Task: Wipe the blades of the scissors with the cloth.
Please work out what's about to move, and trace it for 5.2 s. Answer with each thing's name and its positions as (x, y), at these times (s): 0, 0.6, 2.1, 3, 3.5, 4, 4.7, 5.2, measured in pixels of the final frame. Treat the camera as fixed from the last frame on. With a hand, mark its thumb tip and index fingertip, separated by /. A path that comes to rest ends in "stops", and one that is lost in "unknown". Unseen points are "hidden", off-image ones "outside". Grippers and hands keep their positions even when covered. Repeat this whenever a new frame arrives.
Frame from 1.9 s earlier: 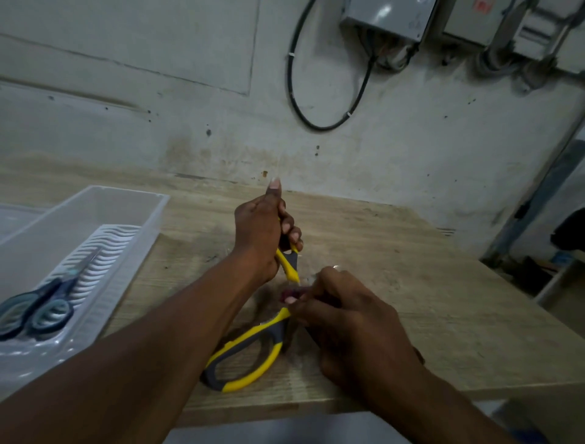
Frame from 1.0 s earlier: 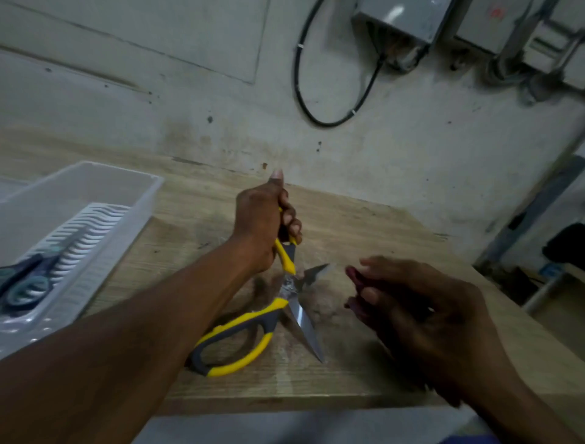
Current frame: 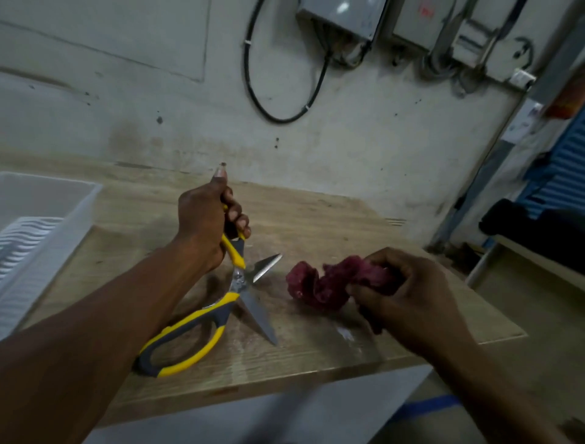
maroon cloth: (340, 281) (282, 298) (270, 281) (254, 273) (275, 284) (275, 279) (259, 281) (257, 272)
left hand: (224, 168)/(230, 200) (228, 168)/(232, 198) (230, 175)/(234, 204) (227, 181)/(231, 204) (228, 185)/(231, 207) (229, 186)/(232, 210) (232, 183)/(235, 206) (228, 186)/(228, 208)
right hand: (350, 291)/(358, 277) (279, 309)/(260, 279) (255, 318)/(232, 286) (243, 294)/(230, 271) (256, 316)/(239, 286) (248, 316)/(228, 281) (255, 286)/(236, 263) (250, 304)/(226, 273)

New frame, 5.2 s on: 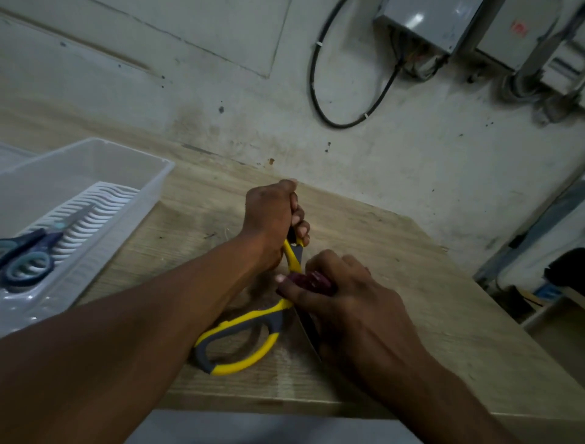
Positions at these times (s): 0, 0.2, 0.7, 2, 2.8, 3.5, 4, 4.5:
yellow and gray scissors: (289, 293) (295, 293) (295, 293) (304, 296) (307, 298) (308, 296) (305, 298) (310, 294)
maroon cloth: (315, 283) (337, 304) (342, 301) (313, 272) (313, 272) (332, 300) (319, 287) (346, 294)
left hand: (293, 185)/(293, 208) (294, 186)/(294, 209) (299, 185)/(299, 209) (304, 176)/(302, 204) (305, 171)/(303, 203) (309, 171)/(304, 205) stops
right hand: (302, 315)/(282, 276) (310, 339)/(289, 295) (328, 321)/(307, 293) (318, 303)/(270, 274) (309, 295)/(283, 257) (318, 278)/(300, 278) (317, 299)/(285, 296) (331, 269)/(317, 262)

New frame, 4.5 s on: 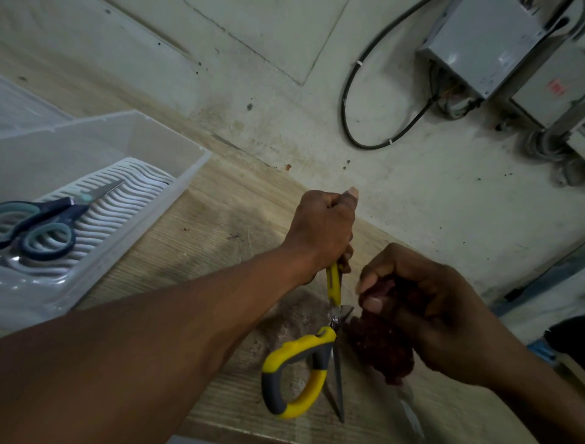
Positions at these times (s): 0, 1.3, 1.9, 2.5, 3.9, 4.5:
yellow and gray scissors: (333, 320) (329, 325) (332, 319) (332, 299) (321, 314) (300, 307)
maroon cloth: (384, 334) (356, 289) (394, 313) (504, 417) (371, 342) (393, 342)
left hand: (354, 190)/(342, 225) (349, 194)/(336, 226) (355, 175)/(348, 224) (348, 155)/(335, 202) (355, 168)/(336, 212) (326, 176)/(325, 215)
right hand: (368, 302)/(357, 292) (346, 327)/(320, 317) (364, 326)/(354, 299) (487, 340)/(496, 312) (347, 331)/(331, 308) (362, 337)/(356, 308)

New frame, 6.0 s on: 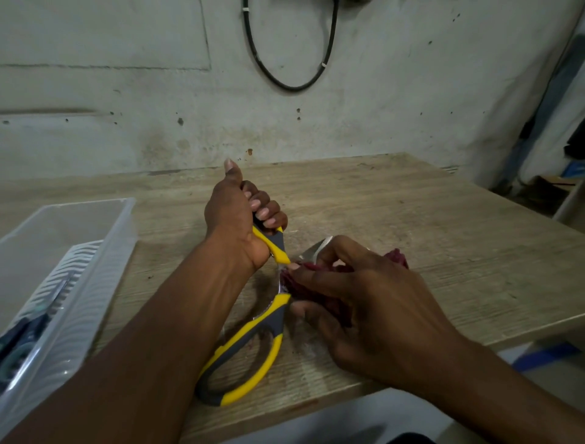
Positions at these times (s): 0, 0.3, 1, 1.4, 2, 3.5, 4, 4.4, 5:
yellow and gray scissors: (282, 284) (284, 283) (285, 282) (289, 280) (294, 281) (285, 284) (285, 279) (295, 265) (399, 237)
maroon cloth: (338, 284) (353, 277) (350, 281) (356, 273) (376, 294) (367, 265) (391, 233) (410, 263) (410, 263)
left hand: (227, 160)/(250, 195) (227, 160)/(249, 196) (228, 157)/(249, 195) (230, 154)/(249, 193) (235, 160)/(251, 195) (242, 167)/(253, 197) (245, 168)/(247, 196) (243, 151)/(243, 168) (275, 143)/(250, 163)
right hand: (297, 301)/(285, 276) (320, 311)/(294, 282) (302, 323)/(298, 281) (316, 288)/(302, 268) (368, 352)/(320, 303) (317, 306)/(308, 259) (370, 236)/(355, 210) (447, 304)/(443, 264) (479, 115)/(443, 162)

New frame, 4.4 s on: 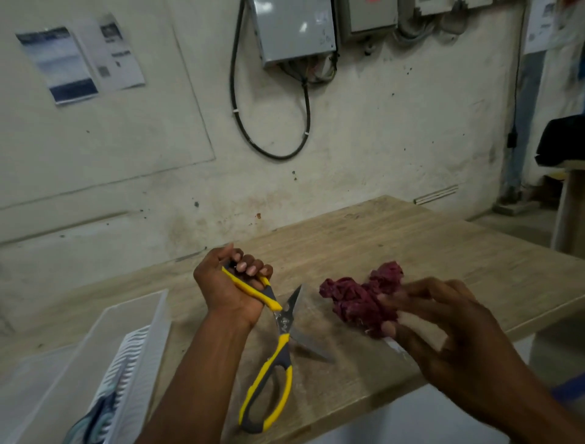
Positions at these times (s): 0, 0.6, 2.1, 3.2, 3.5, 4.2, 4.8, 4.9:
yellow and gray scissors: (283, 322) (317, 300) (271, 346) (247, 348) (251, 349) (244, 350) (250, 351) (245, 351)
maroon cloth: (362, 298) (362, 298) (350, 303) (317, 324) (324, 323) (313, 320) (323, 323) (306, 319)
left hand: (234, 248)/(235, 260) (230, 272)/(226, 275) (258, 253)/(266, 279) (250, 258)/(247, 290) (255, 264)/(251, 292) (268, 265)/(265, 290) (266, 266)/(260, 293) (264, 266)/(260, 293)
right hand: (384, 335)/(375, 306) (350, 219)/(343, 245) (318, 308)/(317, 288) (293, 355)/(284, 354) (306, 350)/(301, 350) (285, 355)/(283, 347) (300, 355)/(292, 341) (279, 356)/(275, 343)

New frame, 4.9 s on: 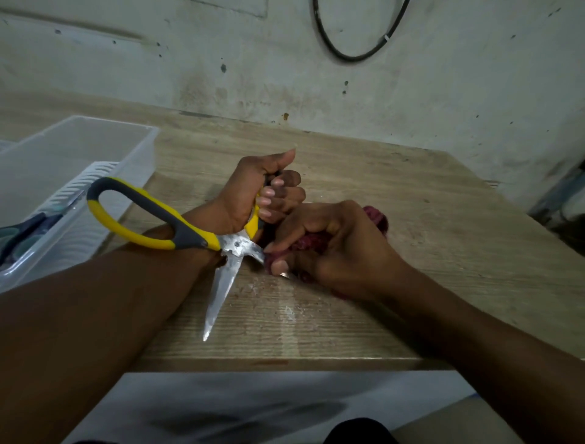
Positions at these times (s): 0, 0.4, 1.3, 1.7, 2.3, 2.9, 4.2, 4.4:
yellow and gray scissors: (233, 244) (229, 245) (227, 248) (225, 251) (230, 251) (277, 252) stops
maroon cloth: (324, 243) (334, 252) (343, 256) (353, 264) (390, 277) (407, 265) (405, 270) (400, 268)
left hand: (295, 157)/(279, 186) (304, 161)/(283, 189) (291, 156)/(270, 186) (290, 156)/(274, 190) (278, 151)/(267, 180) (260, 134)/(268, 175) (264, 138)/(263, 178) (262, 140)/(261, 179)
right hand: (275, 269)/(276, 252) (284, 281)/(285, 266) (283, 277)/(281, 263) (295, 283)/(293, 269) (323, 276)/(325, 261) (318, 237)/(326, 237) (323, 248)/(320, 242) (316, 256)/(312, 249)

